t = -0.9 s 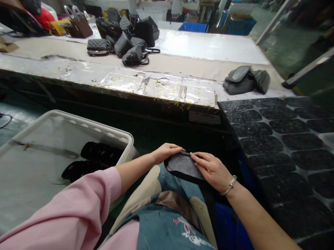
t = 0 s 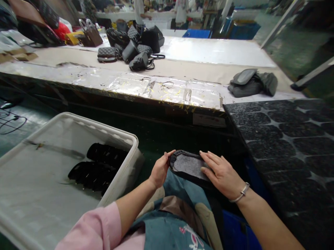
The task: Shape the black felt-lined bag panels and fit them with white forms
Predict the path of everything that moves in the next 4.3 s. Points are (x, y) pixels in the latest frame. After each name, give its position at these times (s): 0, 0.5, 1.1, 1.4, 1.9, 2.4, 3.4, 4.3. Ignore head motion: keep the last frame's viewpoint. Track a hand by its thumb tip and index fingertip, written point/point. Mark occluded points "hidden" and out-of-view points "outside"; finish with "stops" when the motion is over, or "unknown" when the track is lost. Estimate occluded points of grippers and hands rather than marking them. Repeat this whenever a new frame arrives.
black oval panel with grey felt lining: (192, 167) (198, 170) (200, 170) (201, 171) (201, 172) (199, 170) (202, 171) (198, 168)
left hand: (170, 152)/(178, 151) (165, 160)/(174, 155) (167, 162)/(173, 157) (170, 162)/(172, 157) (173, 164)/(170, 156) (182, 169)/(172, 158) (173, 165)/(172, 159) (173, 158)/(174, 155)
right hand: (204, 166)/(199, 153) (210, 165)/(206, 156) (211, 167)/(205, 157) (210, 167)/(205, 158) (210, 166)/(205, 158) (209, 165)/(205, 158) (232, 163)/(219, 158) (229, 160)/(216, 160)

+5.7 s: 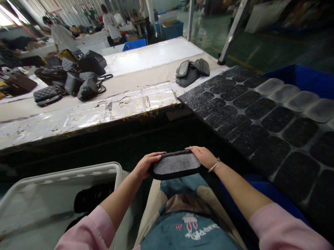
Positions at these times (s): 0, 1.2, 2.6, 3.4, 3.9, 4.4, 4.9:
left hand: (163, 156)/(166, 153) (154, 156)/(160, 153) (156, 168)/(151, 156) (153, 169)/(151, 158) (148, 160)/(154, 155) (147, 156)/(156, 154) (156, 156)/(160, 155)
right hand: (190, 148)/(184, 150) (201, 146)/(191, 148) (197, 163)/(202, 151) (201, 156)/(196, 151) (198, 151)/(192, 151) (196, 147)/(191, 147) (189, 148)/(186, 150)

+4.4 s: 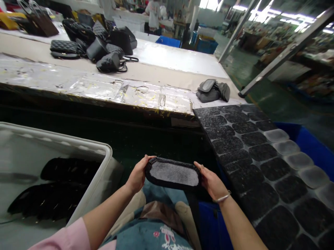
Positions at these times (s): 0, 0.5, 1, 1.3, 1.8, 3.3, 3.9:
black oval panel with grey felt lining: (174, 174) (175, 175) (174, 175) (174, 174) (172, 175) (162, 173) (162, 174)
left hand: (151, 155)/(158, 156) (159, 158)/(162, 158) (153, 156)/(161, 157) (158, 156)/(161, 159) (155, 160)/(161, 156) (155, 161)/(157, 163) (156, 163)/(156, 166)
right hand: (200, 166)/(193, 163) (193, 164)/(187, 164) (195, 163)/(188, 161) (194, 163)/(188, 162) (192, 165)/(188, 162) (163, 160)/(162, 163) (163, 162)/(161, 163)

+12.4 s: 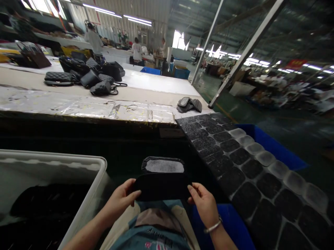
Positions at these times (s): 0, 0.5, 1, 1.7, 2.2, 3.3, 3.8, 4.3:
black oval panel with grey felt lining: (164, 167) hidden hidden hidden hidden (163, 157) (161, 162) (164, 161)
plain black oval insert: (163, 187) (166, 167) (165, 167) (167, 167) (167, 168) (163, 162) (162, 170) (165, 169)
left hand: (142, 191)/(141, 187) (148, 161)/(144, 168) (148, 162)/(143, 169) (147, 161)/(144, 167) (147, 162)/(142, 169) (144, 166)/(145, 160) (142, 170)/(143, 163) (142, 172)/(143, 165)
right hand: (189, 186)/(189, 186) (185, 165)/(187, 172) (184, 166)/(186, 172) (184, 168)/(187, 174) (185, 169)/(188, 174) unknown

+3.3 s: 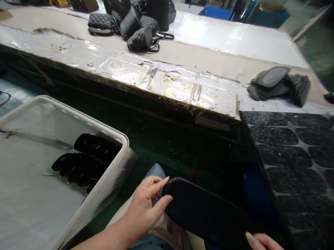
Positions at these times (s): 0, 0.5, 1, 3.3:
black oval panel with grey felt lining: (210, 198) (199, 192) (206, 194) (206, 197)
plain black oval insert: (208, 214) (197, 211) (203, 214) (204, 213)
left hand: (168, 197)/(172, 180) (163, 197)/(167, 181) (163, 201)/(166, 187) (166, 196)/(168, 187)

